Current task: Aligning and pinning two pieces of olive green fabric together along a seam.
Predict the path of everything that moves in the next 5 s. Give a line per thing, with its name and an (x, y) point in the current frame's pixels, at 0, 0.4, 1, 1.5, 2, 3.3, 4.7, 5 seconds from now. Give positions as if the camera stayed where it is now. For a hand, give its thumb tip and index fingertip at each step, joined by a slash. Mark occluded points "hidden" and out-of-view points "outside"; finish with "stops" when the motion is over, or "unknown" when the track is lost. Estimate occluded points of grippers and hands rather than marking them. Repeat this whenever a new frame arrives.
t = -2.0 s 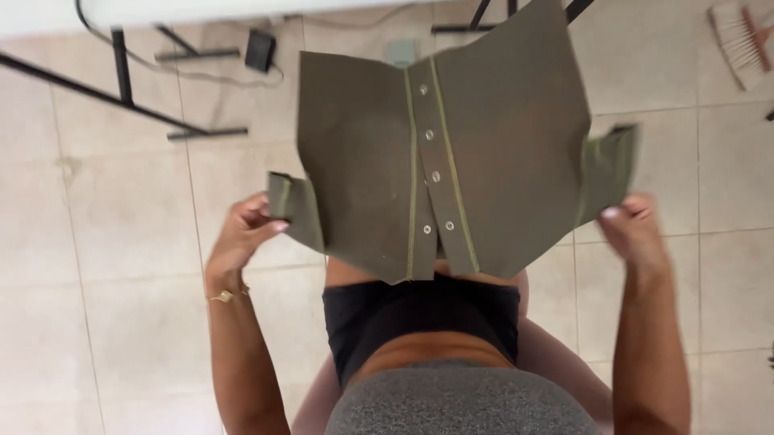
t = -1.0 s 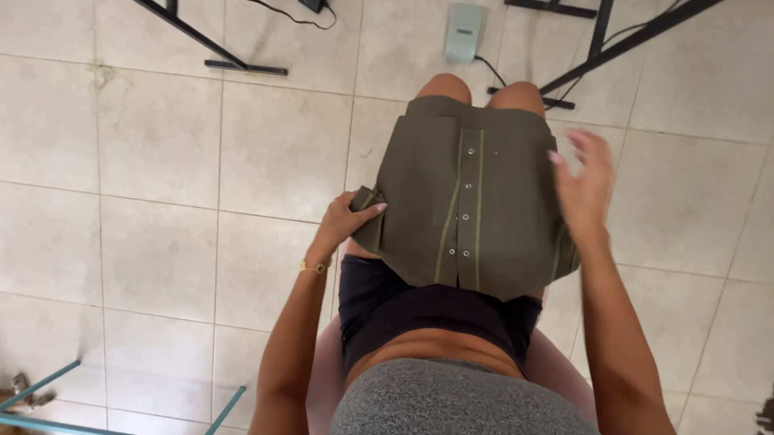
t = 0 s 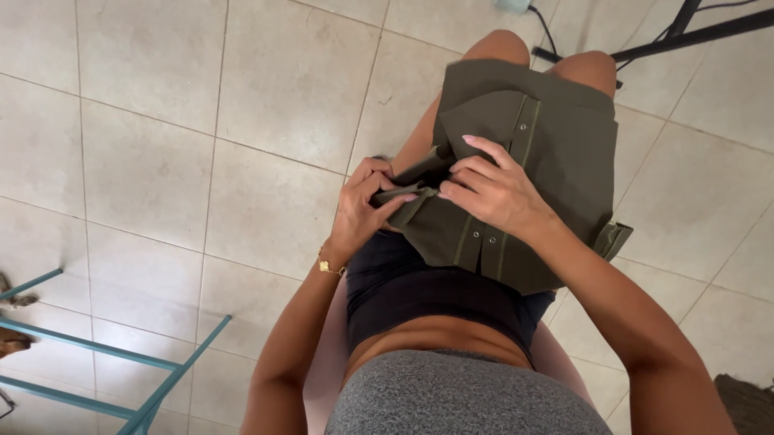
olive green fabric garment: (520, 175) (522, 173) (520, 171) (523, 169) (524, 167) (532, 166) (534, 179) (540, 199)
left hand: (415, 194)/(393, 193) (423, 156)/(430, 151) (413, 178)/(407, 176) (408, 179)/(426, 168) (434, 194)/(431, 161) (433, 203)/(424, 192) (424, 216)/(435, 199) (426, 211)/(440, 198)
right hand: (441, 186)/(449, 188) (433, 184)/(437, 190) (432, 172)/(443, 178) (430, 173)/(444, 169) (434, 176)/(450, 172) (441, 192)/(457, 192) (469, 194)/(459, 169) (516, 129)/(521, 128)

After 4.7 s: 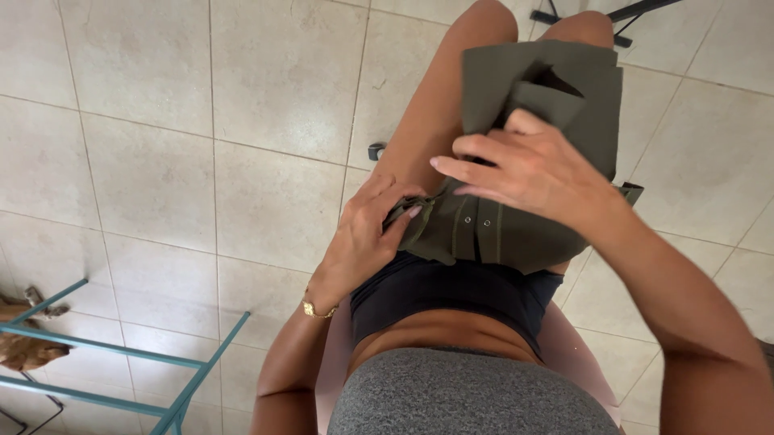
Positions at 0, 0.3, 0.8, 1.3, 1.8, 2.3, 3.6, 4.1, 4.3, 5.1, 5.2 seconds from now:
olive green fabric garment: (526, 163) (534, 184) (548, 181) (557, 182) (556, 203) (535, 216) (523, 238) (524, 217) (528, 217) (548, 198) (548, 198)
left hand: (413, 210)/(424, 192) (414, 206)/(427, 191) (423, 210)/(444, 191) (428, 227)/(456, 210) (431, 220)/(452, 203) (400, 213)/(417, 197) (510, 204)/(495, 206) (500, 188)/(514, 187) (496, 192)/(523, 184) (492, 207)/(508, 209) (494, 198)/(505, 200)
right hand: (456, 185)/(444, 160) (503, 110)/(508, 109) (471, 192)/(455, 188) (493, 183)/(479, 209) (467, 74)/outside (584, 110)/(581, 95) (615, 225)/(643, 230) (516, 199)/(532, 177) (510, 200)/(524, 185) (523, 207)/(522, 208) (520, 212)/(521, 211)

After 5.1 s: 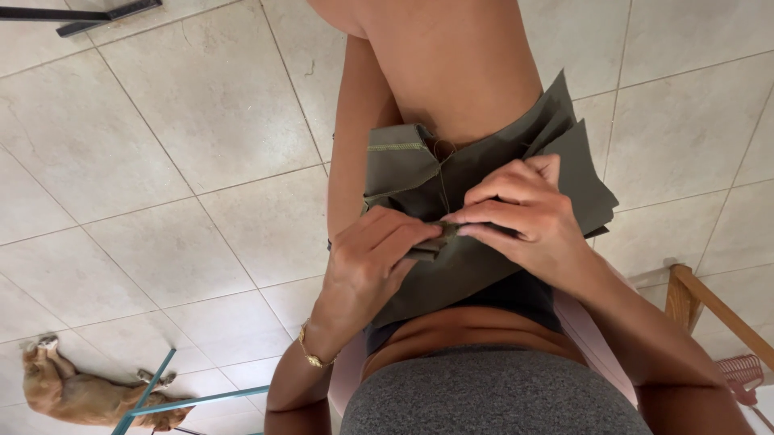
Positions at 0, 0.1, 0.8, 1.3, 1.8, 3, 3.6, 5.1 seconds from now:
olive green fabric garment: (478, 199) (477, 199) (480, 206) (480, 210) (479, 212) (484, 213) stops
left hand: (421, 234)/(438, 231) (418, 227)/(429, 225) (430, 243)/(439, 235) (440, 239)/(427, 224) (440, 248)/(419, 235) (451, 265)/(446, 254) (452, 268)/(462, 231) (441, 249)/(435, 233)
right hand: (454, 220)/(454, 221) (455, 224)/(456, 222) (461, 234)/(458, 234) (457, 225)/(455, 223) (457, 229)/(453, 229) (456, 245)/(462, 245) (459, 255)/(463, 250) (459, 240)/(460, 241)

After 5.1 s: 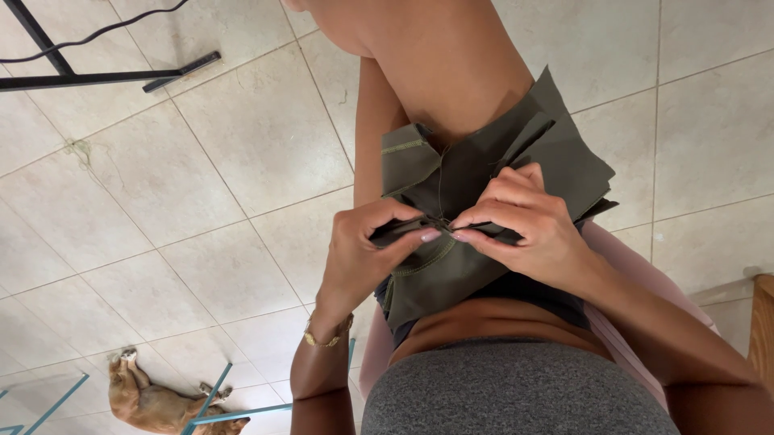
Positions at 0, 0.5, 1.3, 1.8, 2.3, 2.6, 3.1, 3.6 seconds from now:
olive green fabric garment: (478, 199) (476, 202) (476, 204) (483, 209) (473, 187) (455, 168) (385, 109) (375, 104)
left hand: (438, 234)/(432, 220) (448, 249)/(434, 245) (455, 245)/(455, 223) (434, 209)/(434, 202) (431, 181)/(428, 179) (423, 160)/(412, 154) (384, 140)/(380, 134) (372, 139)/(370, 135)
right hand: (455, 226)/(455, 226) (455, 236)/(461, 234) (456, 232)/(462, 229) (534, 157)/(540, 143) (495, 87)/(488, 68) (134, 76)/(65, 47) outside outside

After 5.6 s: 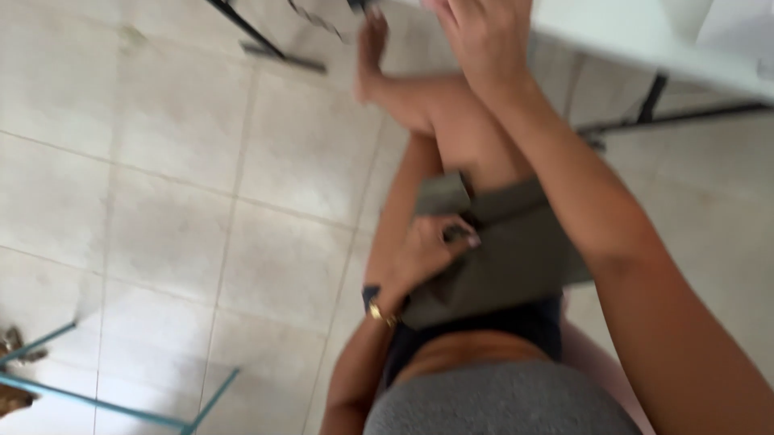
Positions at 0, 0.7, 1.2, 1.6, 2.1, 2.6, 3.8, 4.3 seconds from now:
olive green fabric garment: (496, 254) (513, 250) (509, 251) (505, 253) (502, 252) (508, 247) stops
single sewing pin: hidden hidden hidden hidden (497, 237) (481, 250) (477, 256) (475, 261)

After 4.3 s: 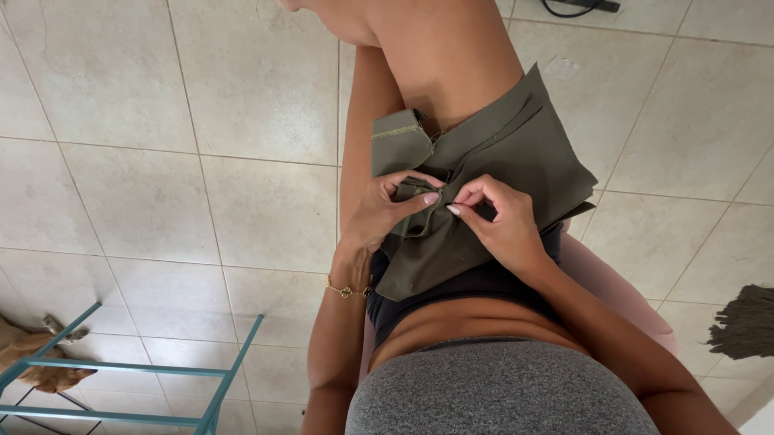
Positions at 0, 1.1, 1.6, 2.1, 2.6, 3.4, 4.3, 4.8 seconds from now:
olive green fabric garment: (479, 181) (622, 70) (541, 168) (491, 60) (485, 64) (491, 68) (502, 86) (507, 86)
left hand: (438, 198)/(440, 183) (610, 339)/(630, 313) (478, 213)/(482, 199) (446, 157)/(441, 142) (437, 156)/(429, 149) (436, 150)/(431, 144) (432, 144)/(428, 151) (434, 141)/(428, 148)
right hand: (452, 206)/(457, 199) outside/(772, 5) (474, 15)/(488, 56) (452, 118)/(439, 88) (454, 121)/(452, 115) (443, 146)/(458, 121) outside outside

